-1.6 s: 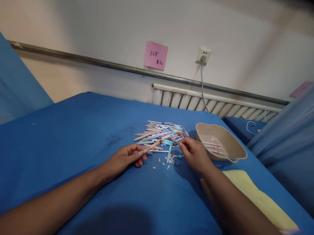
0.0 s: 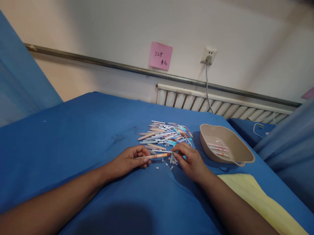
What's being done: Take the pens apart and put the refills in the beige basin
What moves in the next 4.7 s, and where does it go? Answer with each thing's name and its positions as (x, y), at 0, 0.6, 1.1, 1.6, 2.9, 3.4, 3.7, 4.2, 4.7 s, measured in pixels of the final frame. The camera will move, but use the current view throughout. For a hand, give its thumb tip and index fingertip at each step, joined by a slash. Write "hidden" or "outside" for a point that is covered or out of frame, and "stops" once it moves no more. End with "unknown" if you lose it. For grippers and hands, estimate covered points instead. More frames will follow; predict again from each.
peach pen with orange band: (157, 156) (157, 154) (157, 154) (157, 156) (171, 148) (214, 123) (233, 124) (228, 142) (226, 146)
turquoise pen topper: hidden hidden (175, 152) (174, 154) (182, 138) (227, 115) (248, 117) (244, 141) (239, 148)
left hand: (151, 159)/(150, 158) (151, 158)/(149, 157) (150, 158)/(150, 157) (150, 159)/(150, 158) (171, 158)/(168, 159) (207, 133)/(202, 133) (224, 131)/(220, 132) (217, 144)/(216, 143) (212, 148)/(212, 145)
right hand: (176, 154)/(172, 154) (177, 154)/(173, 153) (177, 155)/(172, 153) (175, 157)/(170, 154) (194, 143)/(191, 129) (155, 195)/(148, 189) (153, 196)/(150, 189) (150, 181)/(151, 179) (158, 178)/(155, 179)

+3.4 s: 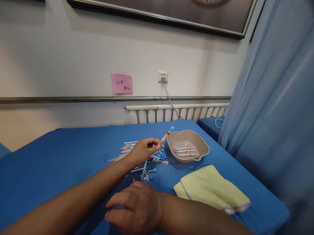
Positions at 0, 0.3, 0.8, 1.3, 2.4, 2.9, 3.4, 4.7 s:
peach pen with orange band: (164, 138) (184, 132) (191, 146) (191, 150) (191, 149) (189, 149) (190, 149) (184, 157)
turquoise pen topper: (172, 129) (192, 124) (200, 142) (200, 149) (199, 148) (196, 146) (197, 147) (193, 154)
left hand: (162, 147)/(162, 147) (181, 139)/(180, 140) (184, 151)/(184, 150) (181, 156)/(182, 153) (183, 155)/(183, 152) (181, 156)/(182, 152) (182, 155)/(183, 151) (117, 172)/(120, 172)
right hand: (112, 226)/(105, 222) (110, 228)/(110, 222) (111, 214)/(115, 211) (118, 207)/(119, 209) (121, 208)/(120, 209) (121, 209)/(118, 208) (121, 208)/(117, 209) (151, 164)/(147, 165)

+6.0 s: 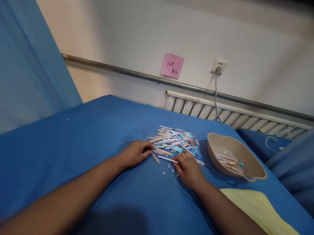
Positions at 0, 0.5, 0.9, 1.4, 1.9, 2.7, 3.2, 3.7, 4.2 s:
white pen refill: (168, 159) (179, 152) (186, 153) (183, 156) (181, 155) (180, 154) (177, 149) (175, 151) (173, 152)
mauve pen barrel: (156, 158) (157, 158) (156, 157) (157, 157) (158, 157) (159, 152) (160, 152) (160, 153) (158, 161)
left hand: (153, 152)/(154, 152) (155, 156)/(157, 154) (155, 160)/(158, 157) (159, 159)/(157, 156) (159, 158)/(157, 157) (156, 150)/(154, 150) (156, 151)/(154, 150) (156, 151)/(155, 151) (157, 151)/(158, 151)
right hand: (176, 163)/(172, 162) (187, 148)/(186, 151) (194, 144)/(194, 152) (191, 145)/(190, 152) (190, 146)/(189, 152) (189, 147)/(188, 152) (183, 150)/(184, 151) (180, 152)/(180, 154) (181, 154)/(180, 155)

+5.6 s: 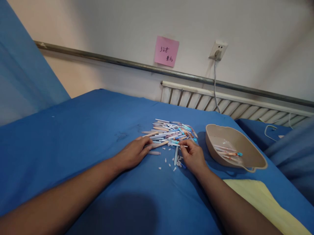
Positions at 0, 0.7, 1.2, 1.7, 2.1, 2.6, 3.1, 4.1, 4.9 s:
white pen refill: (177, 144) (171, 152) (169, 145) hidden hidden hidden hidden hidden hidden
peach pen barrel: (159, 144) (162, 155) stops
left hand: (154, 146)/(154, 147) (157, 147)/(157, 149) (154, 144)/(154, 146) (150, 143)/(151, 144) (149, 141)/(149, 142) (149, 142)/(150, 143) (152, 147)/(153, 145) (154, 151)/(156, 149) (160, 160)/(162, 160)
right hand: (182, 146)/(179, 145) (178, 151)/(173, 150) (174, 144)/(173, 144) (174, 145)/(172, 143) (171, 144)/(168, 144) (170, 148)/(170, 147) (175, 150)/(172, 150) (173, 151)/(169, 153) (166, 150)/(162, 148)

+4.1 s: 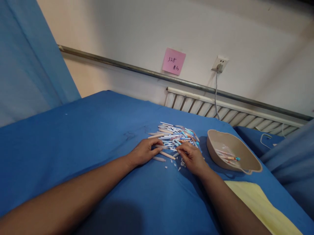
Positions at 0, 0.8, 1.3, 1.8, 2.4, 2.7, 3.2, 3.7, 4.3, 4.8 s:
pale pink pen barrel: hidden (167, 155) (170, 154) (173, 157) (170, 146) (170, 145) (168, 141) (164, 134) stops
left hand: (163, 149)/(164, 148) (169, 157)/(170, 158) (170, 156)/(169, 157) (171, 161)/(171, 160) (169, 151)/(169, 151) (170, 151)/(169, 150) (168, 146)/(165, 146) (164, 141)/(162, 142) stops
right hand: (179, 151)/(176, 152) (175, 149)/(170, 147) (179, 146)/(173, 146) (188, 143)/(177, 141) (191, 144)/(192, 145) (190, 165)/(191, 164) (186, 156)/(187, 159) (185, 153)/(184, 155) (178, 159)/(173, 156) (196, 150)/(195, 151)

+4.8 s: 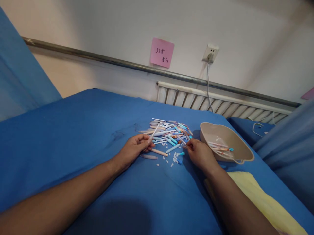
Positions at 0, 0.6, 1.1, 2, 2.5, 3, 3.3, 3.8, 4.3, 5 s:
pale pink pen barrel: (154, 133) (155, 134) (156, 138) (159, 149) (157, 153) (157, 152) (159, 150) (156, 149) (158, 150) (156, 145)
pink pen top section: (186, 146) (186, 148) (186, 148) (175, 147) (167, 154) (167, 154) (167, 152) (167, 152) (167, 152) (174, 146)
left hand: (153, 140)/(152, 142) (155, 141)/(153, 142) (155, 144)/(154, 144) (156, 153)/(159, 152) (159, 156)/(163, 155) (158, 157)/(162, 149) (156, 150)/(156, 154) (156, 154)/(157, 147) (156, 150)/(156, 143) (156, 148)/(155, 145)
right hand: (189, 146)/(187, 147) (189, 149)/(190, 149) (184, 140)/(182, 141) (177, 147)/(174, 148) (170, 154)/(166, 154) (169, 153)/(165, 154) (170, 151)/(166, 152) (171, 152)/(166, 152) (171, 152)/(166, 151) (171, 147)/(172, 148)

